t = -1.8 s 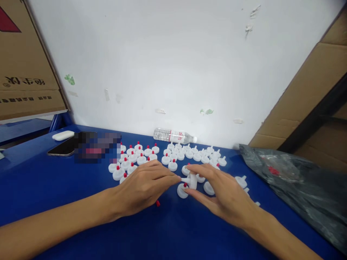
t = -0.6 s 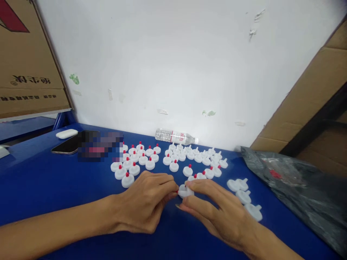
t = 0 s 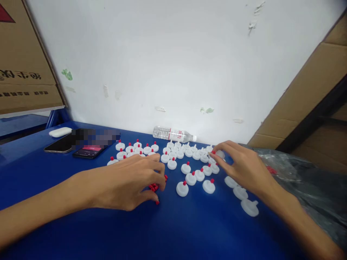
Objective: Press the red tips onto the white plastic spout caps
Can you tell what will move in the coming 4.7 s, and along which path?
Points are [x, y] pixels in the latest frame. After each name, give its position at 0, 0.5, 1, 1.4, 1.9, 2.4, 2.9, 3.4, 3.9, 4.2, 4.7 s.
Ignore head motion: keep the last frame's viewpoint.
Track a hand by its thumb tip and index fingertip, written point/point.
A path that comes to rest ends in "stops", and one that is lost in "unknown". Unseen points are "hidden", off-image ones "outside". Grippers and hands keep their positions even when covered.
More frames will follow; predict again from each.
white plastic spout cap: [219, 155] [233, 171] [243, 183] [244, 175] [237, 170] [229, 171] stops
white plastic spout cap: [221, 161] [221, 161] [221, 161] [221, 161] [221, 161] [221, 161] [220, 161] [202, 160] [190, 183] [187, 186] [190, 191]
small red tip: [214, 152] [220, 155] [250, 187] [241, 172] [235, 165] stops
small red tip: hidden hidden hidden hidden hidden hidden hidden hidden hidden [177, 183] [176, 191]
left hand: [157, 195]/[161, 195] [156, 199]/[157, 204] [162, 191]/[162, 194] [162, 193]/[162, 197] [162, 196]/[163, 199] [163, 199]/[164, 201] [167, 194]/[170, 194] [169, 183]/[179, 181] [169, 182]/[180, 181] [174, 184]/[179, 177] [172, 192]/[178, 199]
right hand: [215, 155]/[215, 153] [224, 154]/[228, 159] [238, 170]/[239, 172] [239, 162]/[236, 165] [238, 161]/[234, 162] [235, 154]/[226, 152] [220, 156]/[219, 162] [203, 169]/[193, 160] [191, 192]/[183, 180] [189, 196]/[183, 188] [191, 209]/[186, 203]

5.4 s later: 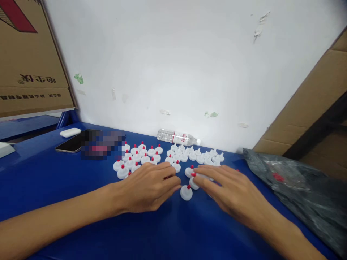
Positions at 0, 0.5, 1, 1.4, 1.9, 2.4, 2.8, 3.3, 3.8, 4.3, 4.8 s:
white plastic spout cap: [202, 178] [229, 161] [226, 164] stops
white plastic spout cap: [216, 164] [216, 164] [216, 164] [217, 164] [197, 172] [194, 182] [199, 180] [197, 179] [197, 182] [194, 186] [188, 195]
small red tip: [194, 175] [212, 162] [224, 154] [225, 155] [227, 157] [229, 159] stops
small red tip: hidden hidden hidden hidden hidden hidden hidden [182, 176] [183, 179] [181, 180] [176, 190]
left hand: [178, 185]/[175, 186] [170, 190]/[167, 187] [168, 187]/[166, 189] [171, 183]/[170, 185] [173, 177]/[182, 176] [175, 181]/[188, 182] [176, 178]/[188, 178] [176, 177]/[188, 174] [178, 179]/[190, 177] [178, 181]/[185, 182] [172, 192]/[170, 210]
right hand: [208, 182]/[194, 180] [227, 157]/[228, 163] [225, 155]/[226, 162] [220, 160]/[219, 169] [208, 181]/[191, 174] [205, 188]/[189, 186] [208, 187]/[195, 186] [204, 188]/[197, 187] [205, 191]/[196, 191] [204, 193]/[194, 196] [201, 204]/[188, 207]

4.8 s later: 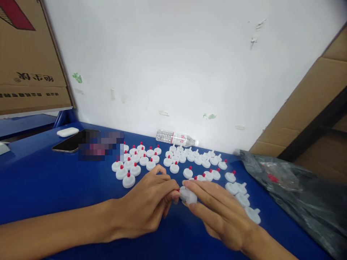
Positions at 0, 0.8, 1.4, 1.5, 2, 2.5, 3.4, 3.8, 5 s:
white plastic spout cap: [189, 196] [200, 179] [222, 166] hidden hidden hidden [220, 168] stops
white plastic spout cap: [206, 164] [206, 164] [206, 164] [206, 164] [206, 164] [215, 161] [197, 183] [196, 186] [191, 195]
small red tip: [178, 191] [194, 172] hidden hidden hidden hidden [222, 164] stops
small red tip: hidden hidden hidden hidden hidden hidden hidden [187, 182] [181, 191]
left hand: [174, 193]/[172, 210] [178, 182]/[176, 185] [170, 186]/[168, 187] [170, 185]/[166, 188] [171, 186]/[169, 189] [175, 187]/[171, 189] [175, 184]/[191, 185] [173, 182]/[188, 183] [177, 190]/[175, 200]
right hand: [202, 205]/[189, 208] [203, 184]/[195, 182] [220, 157]/[224, 171] [220, 157]/[225, 172] [219, 159]/[219, 169] [215, 161]/[211, 160] [199, 191]/[192, 177] [197, 194]/[193, 183] [193, 205]/[197, 212]

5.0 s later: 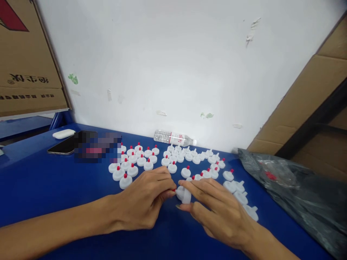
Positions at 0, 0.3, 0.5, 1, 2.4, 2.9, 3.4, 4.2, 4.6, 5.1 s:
white plastic spout cap: [185, 195] [185, 195] [187, 190] [209, 157] [203, 166] stops
white plastic spout cap: [239, 186] [239, 186] [239, 186] [239, 186] [239, 186] [238, 186] [241, 171] [193, 183] [189, 193] [193, 181]
small red tip: [176, 191] [176, 192] [177, 187] [203, 154] [206, 162] stops
left hand: [171, 191]/[170, 201] [172, 192]/[173, 201] [174, 188]/[177, 193] [168, 186]/[168, 184] [167, 180]/[169, 183] [170, 180]/[173, 180] [172, 181]/[172, 181] [171, 185]/[182, 185] [176, 190]/[183, 186] [177, 187]/[180, 185]
right hand: [187, 205]/[192, 212] [186, 205]/[189, 211] [189, 198]/[186, 200] [210, 161]/[203, 157] [226, 167]/[234, 176] [237, 181]/[237, 183] [240, 168]/[242, 169] [192, 190]/[188, 174] [187, 201]/[187, 182] [193, 187]/[187, 174]

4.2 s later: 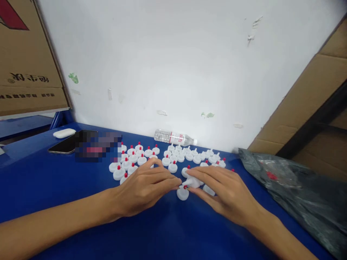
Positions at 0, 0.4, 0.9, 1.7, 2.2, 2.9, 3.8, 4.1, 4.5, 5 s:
white plastic spout cap: [194, 182] [190, 192] [194, 180] [221, 165] [218, 181] stops
white plastic spout cap: [229, 187] [229, 187] [229, 187] [229, 187] [229, 187] [228, 184] [194, 182] [193, 183] [192, 186] [190, 188]
small red tip: hidden [179, 187] [183, 183] [216, 160] [219, 173] [220, 178] stops
left hand: [171, 185]/[182, 184] [177, 189]/[183, 185] [178, 187]/[181, 184] [165, 181]/[163, 180] [163, 178]/[162, 180] [163, 177]/[174, 176] [168, 181]/[183, 175] [169, 183]/[185, 181] stops
right hand: [193, 189]/[188, 173] [188, 201]/[188, 181] [194, 186]/[187, 174] [218, 161]/[218, 162] [220, 172]/[223, 177] [229, 183]/[230, 184] [197, 188]/[189, 172] [194, 190]/[188, 173] [193, 192]/[186, 178] [191, 198]/[186, 179]

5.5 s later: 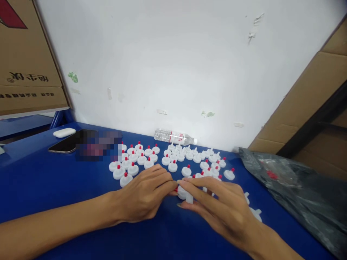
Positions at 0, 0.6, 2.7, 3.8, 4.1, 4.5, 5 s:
white plastic spout cap: [188, 194] [188, 199] [228, 180] stops
white plastic spout cap: [246, 198] hidden [233, 170] [195, 183] [195, 184] [192, 194] [191, 201]
small red tip: [176, 190] hidden [232, 176] stops
left hand: [171, 188]/[175, 193] [172, 194]/[176, 202] [156, 179]/[168, 180] [169, 181]/[179, 185] [172, 193]/[187, 190] [175, 190]/[185, 185] [176, 197]/[177, 204]
right hand: [188, 201]/[183, 185] [189, 202]/[180, 191] [230, 169]/[232, 167] [195, 191]/[191, 174] [196, 191]/[191, 178] [188, 203]/[189, 185] [186, 209]/[186, 189]

